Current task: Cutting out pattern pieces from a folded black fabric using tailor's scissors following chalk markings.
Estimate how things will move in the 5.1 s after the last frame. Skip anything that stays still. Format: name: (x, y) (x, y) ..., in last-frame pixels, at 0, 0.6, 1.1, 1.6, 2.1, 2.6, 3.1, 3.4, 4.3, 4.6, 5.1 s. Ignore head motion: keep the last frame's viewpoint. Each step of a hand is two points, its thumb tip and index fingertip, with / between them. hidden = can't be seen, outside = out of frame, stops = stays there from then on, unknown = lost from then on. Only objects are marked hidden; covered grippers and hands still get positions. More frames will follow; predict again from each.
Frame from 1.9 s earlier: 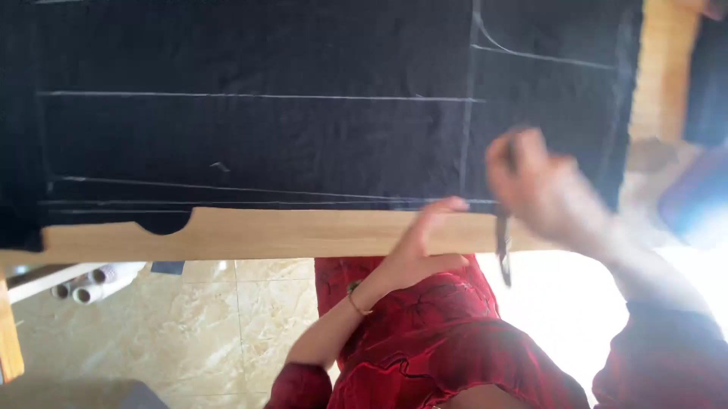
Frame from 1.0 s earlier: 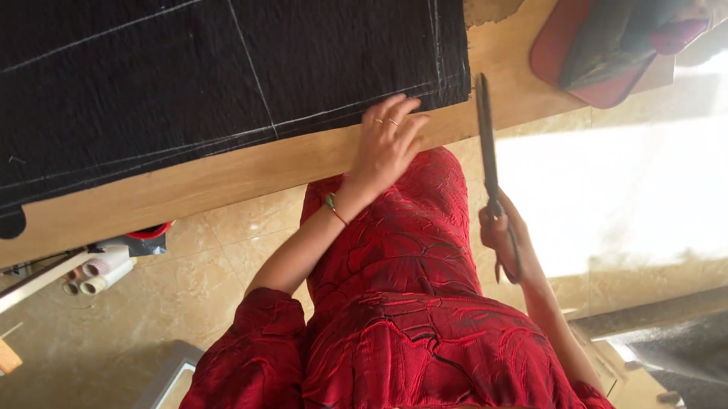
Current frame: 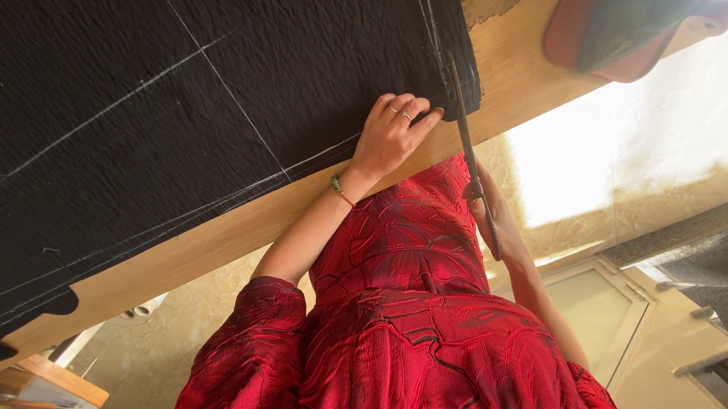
large tailor's scissors: (470, 161) (466, 143) (466, 128) (456, 89) (458, 83) (449, 52) (452, 40) (444, 23) (444, 25) (446, 25) (440, 17)
right hand: (471, 200)/(472, 159) (468, 177)/(464, 145) (464, 157)/(459, 135) (452, 124)/(453, 94) (450, 118)/(452, 101) (440, 74)/(448, 65) (446, 58)/(444, 67) (438, 39)/(435, 54) (439, 37)/(437, 55) (440, 39)/(439, 55) (431, 28)/(433, 47)

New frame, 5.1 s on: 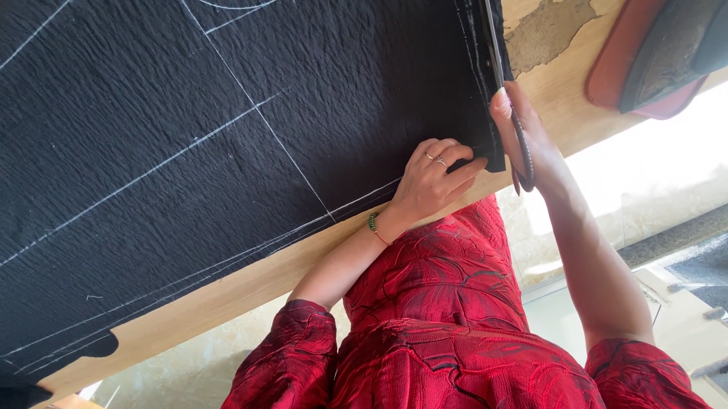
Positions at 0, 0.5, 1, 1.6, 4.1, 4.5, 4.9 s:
large tailor's scissors: (499, 76) (500, 65) (496, 55) (542, 89) hidden hidden (621, 131)
left hand: (479, 171)/(486, 165) (478, 169)/(484, 165) (474, 167)/(482, 163) (477, 162)/(483, 157) (492, 144)/(502, 156) (494, 148)/(502, 159) (498, 158)/(506, 177)
right hand: (497, 92)/(485, 98) (496, 77)/(494, 104) (489, 61)/(502, 91) (560, 107)/(519, 115) unknown

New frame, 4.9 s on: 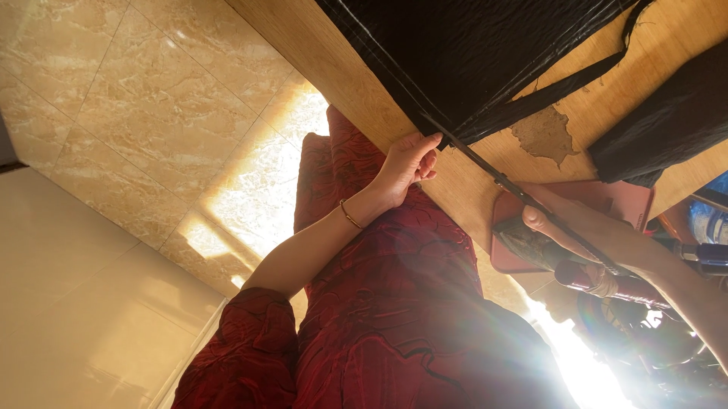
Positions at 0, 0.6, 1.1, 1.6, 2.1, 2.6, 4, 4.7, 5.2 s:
large tailor's scissors: (518, 193) (503, 185) (483, 166) (471, 156) (449, 132) (437, 119) (429, 113) (409, 100) (405, 89)
long narrow strip of black fabric: hidden hidden hidden hidden (413, 106) (408, 102) (372, 65) stops
left hand: (441, 136)/(425, 154) (443, 137)/(429, 153) (444, 140)/(429, 156) (444, 143)/(440, 152) (444, 145)/(440, 153) (443, 148)/(438, 156) (368, 59)/(357, 52) (368, 63)/(362, 62) (367, 65)/(363, 64)
right hand: (520, 206)/(512, 216) (511, 202)/(491, 184) (497, 191)/(479, 179) (489, 178)/(477, 178) (463, 146)/(454, 156) (445, 134)/(445, 149) (429, 123)/(436, 143) (412, 106)/(423, 130) (406, 95)/(411, 121)

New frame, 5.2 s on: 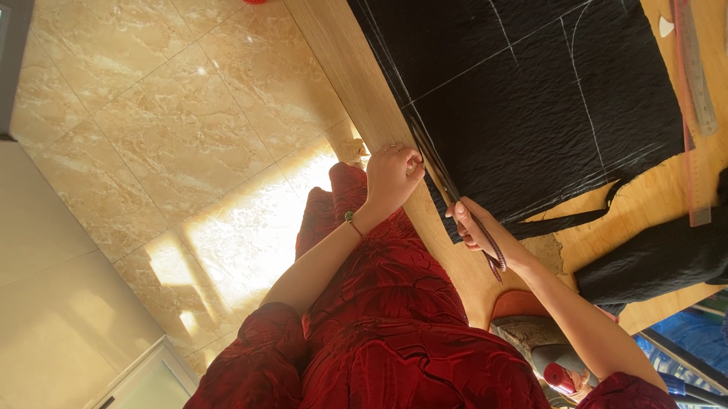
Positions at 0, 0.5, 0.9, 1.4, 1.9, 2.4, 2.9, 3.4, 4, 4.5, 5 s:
large tailor's scissors: (454, 195) (442, 174) (437, 164) (432, 153) (421, 128) (412, 109) (407, 96) (400, 76) (389, 50) (389, 52) (396, 59)
long narrow strip of black fabric: (424, 169) (423, 166) (422, 167) (422, 167) (419, 163) (419, 164) (417, 165) (415, 164) (411, 159) (403, 129) (403, 129)
left hand: (421, 167)/(418, 165) (421, 168)/(418, 166) (421, 168)/(417, 167) (421, 169)/(416, 168) (418, 171)/(414, 170) (418, 172)/(414, 173) (418, 172)/(413, 172) (416, 172)/(412, 173) (410, 174)/(404, 178) (415, 165)/(408, 164) (330, 202)/(369, 194)
right hand: (455, 201)/(451, 219) (449, 177)/(438, 195) (442, 167)/(435, 188) (435, 154)/(430, 175) (424, 129)/(421, 152) (414, 111)/(409, 135) (409, 97)/(403, 122) (401, 80)/(397, 102) (389, 52)/(385, 79) (391, 54)/(387, 82) (399, 61)/(394, 86)

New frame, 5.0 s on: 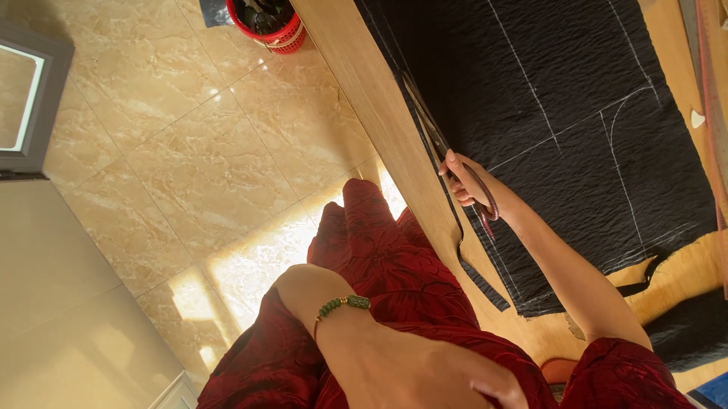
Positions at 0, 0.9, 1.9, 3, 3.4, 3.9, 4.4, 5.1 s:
large tailor's scissors: (446, 150) (442, 146) (427, 117) (408, 69) (404, 62) (398, 52) (386, 28) outside
long narrow strip of black fabric: (454, 214) (428, 146) (429, 154) (423, 134) (412, 126) (403, 124) stops
left hand: (462, 377)/(490, 362) (404, 96)/(397, 85) (398, 92)/(397, 88) (395, 90)/(393, 86) (394, 96)/(392, 93) (390, 99)/(390, 99) (388, 101)/(388, 100) (385, 99)/(385, 101)
right hand: (450, 154)/(443, 171) (442, 148)/(441, 171) (425, 118)/(427, 147) (405, 69)/(407, 100) (402, 58)/(402, 92) (395, 49)/(398, 85) (381, 26)/(383, 65) outside/(370, 34)

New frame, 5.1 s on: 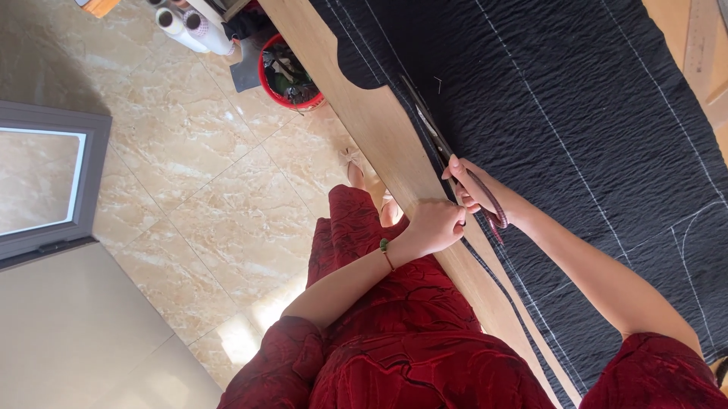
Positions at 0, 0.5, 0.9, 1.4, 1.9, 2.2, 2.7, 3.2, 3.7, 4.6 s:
large tailor's scissors: (449, 155) (440, 140) (438, 135) (424, 109) (410, 87) (408, 83) (396, 61) (382, 36) (373, 18) outside
right hand: (448, 159)/(447, 183) (439, 144)/(438, 167) (435, 137)/(438, 160) (422, 113)/(423, 139) (407, 88)/(410, 115) (405, 83)/(408, 111) (393, 61)/(398, 92) (377, 35)/(385, 71) (367, 15)/(376, 53) outside/(373, 28)

